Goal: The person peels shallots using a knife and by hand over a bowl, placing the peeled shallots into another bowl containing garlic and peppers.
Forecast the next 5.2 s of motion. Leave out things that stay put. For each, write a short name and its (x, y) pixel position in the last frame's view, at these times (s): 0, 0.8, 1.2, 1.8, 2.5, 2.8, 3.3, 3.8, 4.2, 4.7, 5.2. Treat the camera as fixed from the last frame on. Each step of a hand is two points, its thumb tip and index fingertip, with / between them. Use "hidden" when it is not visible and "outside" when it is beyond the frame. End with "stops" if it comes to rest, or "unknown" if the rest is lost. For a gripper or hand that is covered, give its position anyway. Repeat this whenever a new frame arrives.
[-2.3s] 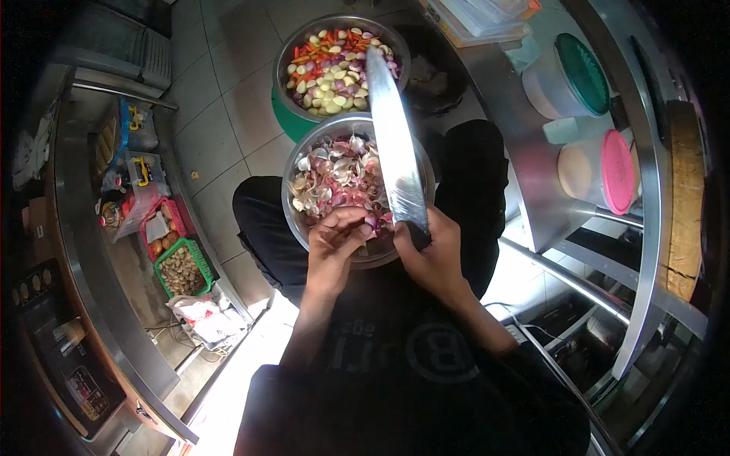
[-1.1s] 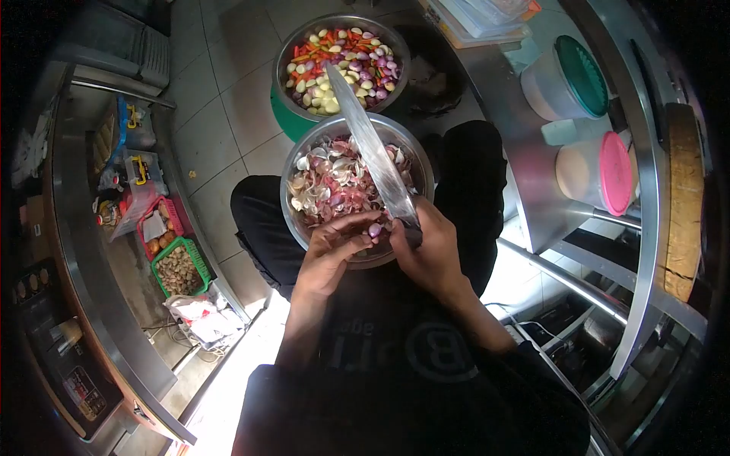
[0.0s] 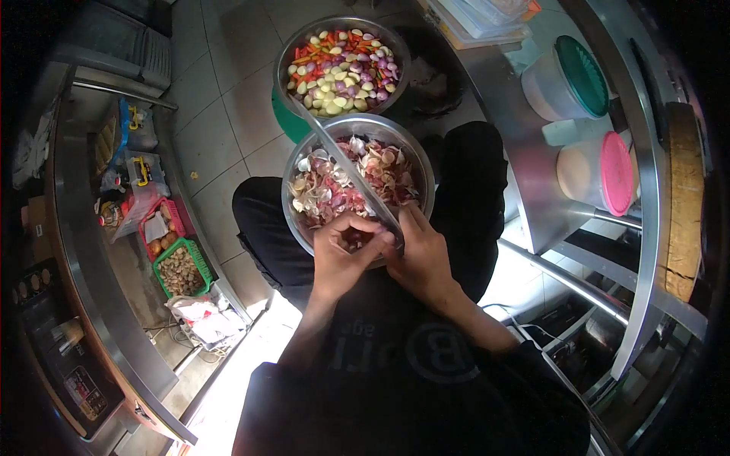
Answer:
large kitchen knife: (349, 171) (355, 168) (384, 151) (363, 165) (377, 159) (372, 159) (355, 165) (364, 159) (360, 160) (355, 164) (379, 153)
small purple shallot: (381, 234) (363, 225) (375, 222) (368, 222) (372, 220) (366, 215) (369, 222) (375, 220) (378, 225) (376, 225) (370, 218)
left hand: (382, 234)/(374, 225) (348, 213)/(355, 201) (371, 220)/(380, 218) (362, 216)/(369, 218) (370, 224)/(375, 216) (360, 222)/(367, 207) (368, 227)/(365, 214) (373, 230)/(370, 213) (375, 234)/(374, 218) (375, 233)/(374, 220) (361, 224)/(366, 207)

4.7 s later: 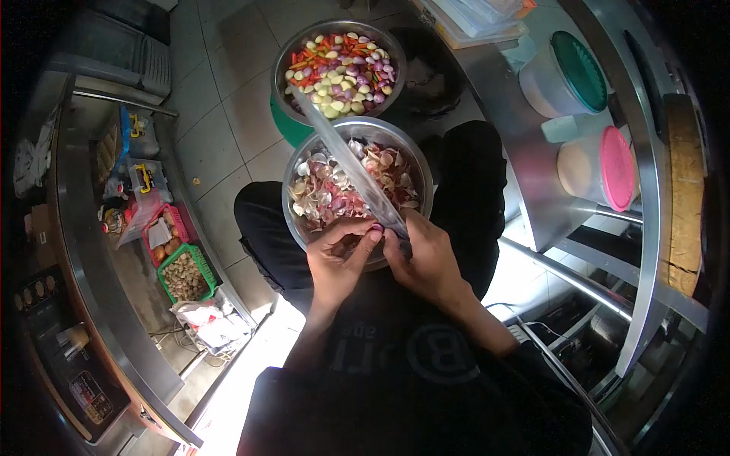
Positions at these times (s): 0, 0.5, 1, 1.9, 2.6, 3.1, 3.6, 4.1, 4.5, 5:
large kitchen knife: (352, 168) (376, 157) (361, 164) (351, 168) (364, 157) (347, 169) (357, 162) (360, 166) (364, 160) (358, 166)
left hand: (375, 236)/(373, 223) (361, 227)/(365, 210) (356, 228)/(356, 219) (369, 230)/(365, 221) stops

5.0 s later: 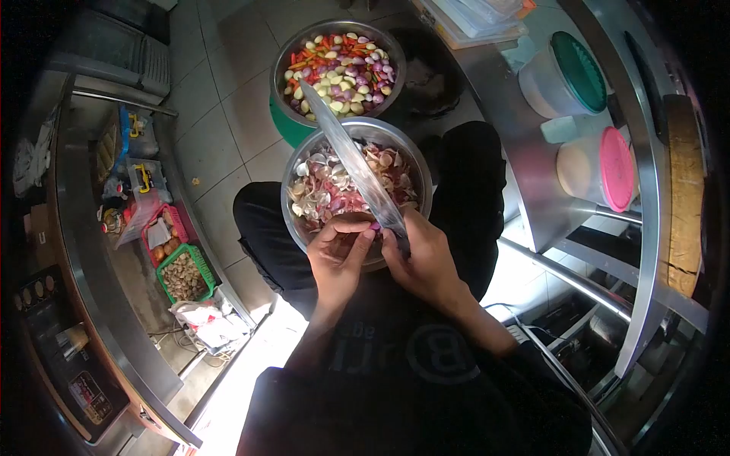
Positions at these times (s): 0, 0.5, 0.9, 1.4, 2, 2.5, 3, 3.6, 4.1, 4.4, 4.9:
large kitchen knife: (357, 166) (367, 160) (362, 167) (371, 159) (401, 141) (405, 143) (393, 146) (365, 161) (358, 164) (361, 158) (367, 155)
small purple shallot: hidden hidden hidden hidden hidden hidden hidden (364, 216) (375, 223) (379, 225) (386, 229)
left hand: (369, 232)/(366, 225) (355, 227)/(360, 215) (360, 228)/(360, 216) (363, 245)/(362, 229) (337, 153)/(331, 147) (347, 147)/(349, 138) (362, 236)/(363, 220) (358, 219)/(359, 204) (370, 228)/(366, 214) (374, 231)/(369, 218) (380, 234)/(378, 221)
right hand: (387, 237)/(397, 224) (390, 232)/(400, 220) (388, 230)/(395, 215) (392, 227)/(403, 215) (405, 215)/(414, 206) (411, 216)/(415, 207) (405, 219)/(410, 207) (394, 231)/(396, 216) (390, 233)/(391, 212) (391, 234)/(396, 212) (394, 234)/(400, 213)

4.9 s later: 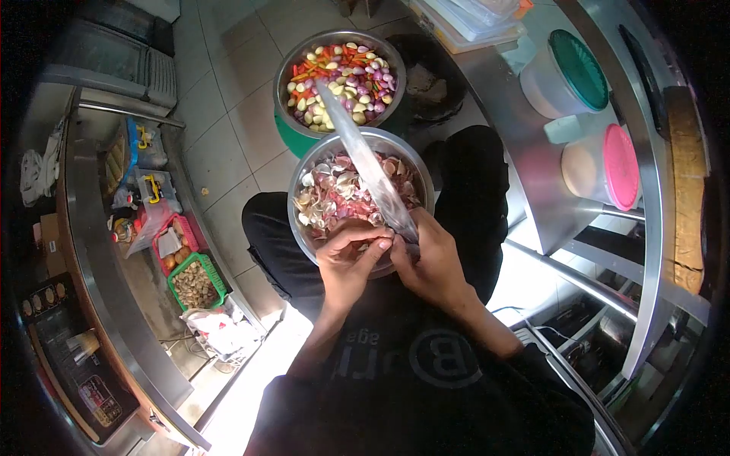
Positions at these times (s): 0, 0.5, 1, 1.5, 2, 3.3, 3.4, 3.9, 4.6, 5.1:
large kitchen knife: (367, 165) (370, 167) (370, 172) (382, 162) (367, 173) (394, 158) (381, 161) (358, 180) (363, 177) (376, 169)
small purple shallot: (388, 237) (381, 232) (374, 227) (377, 228) (364, 227) (376, 236) (373, 235) (377, 239) (379, 239) (383, 236)
left hand: (382, 242)/(380, 230) (378, 237)/(377, 220) (367, 230)/(364, 215) (374, 235)/(375, 221) (359, 231)/(363, 222) (377, 245)/(374, 226) (374, 245)/(372, 225) (376, 244)/(373, 228) (378, 246)/(373, 228) (382, 242)/(376, 222)

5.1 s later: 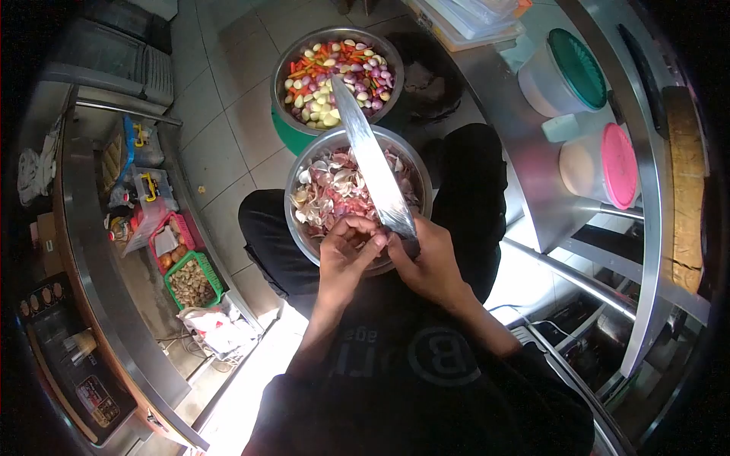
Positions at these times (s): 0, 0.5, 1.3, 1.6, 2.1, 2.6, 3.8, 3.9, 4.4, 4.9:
large kitchen knife: (374, 165) (398, 154) (406, 150) (436, 144) (356, 177) (367, 165) (375, 166) (363, 174) (340, 189) (357, 178)
left hand: (380, 239)/(374, 219) (376, 238)/(379, 218) (378, 241)/(378, 222) (363, 238)/(364, 217) (370, 245)/(365, 228) (374, 246)/(367, 230) (365, 242)/(368, 222) stops
right hand: (391, 236)/(397, 220) (395, 230)/(401, 217) (394, 232)/(402, 216) (408, 220)/(419, 207) (387, 246)/(392, 221) (391, 236)/(400, 222) (397, 236)/(402, 218) (393, 238)/(400, 215) (388, 247)/(392, 229) (392, 243)/(400, 225)

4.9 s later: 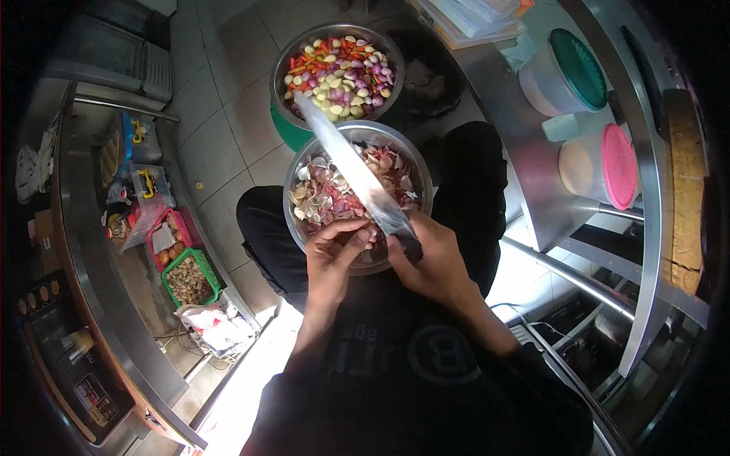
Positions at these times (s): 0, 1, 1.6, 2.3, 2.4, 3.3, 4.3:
large kitchen knife: (357, 174) (362, 168) (345, 181) (337, 189) (337, 188) (351, 173) (336, 186)
left hand: (365, 236)/(366, 223) (373, 240)/(365, 213) (370, 243)/(350, 205) (371, 244)/(352, 219) (372, 245)/(352, 219) (367, 237)/(348, 218) (372, 241)/(357, 215)

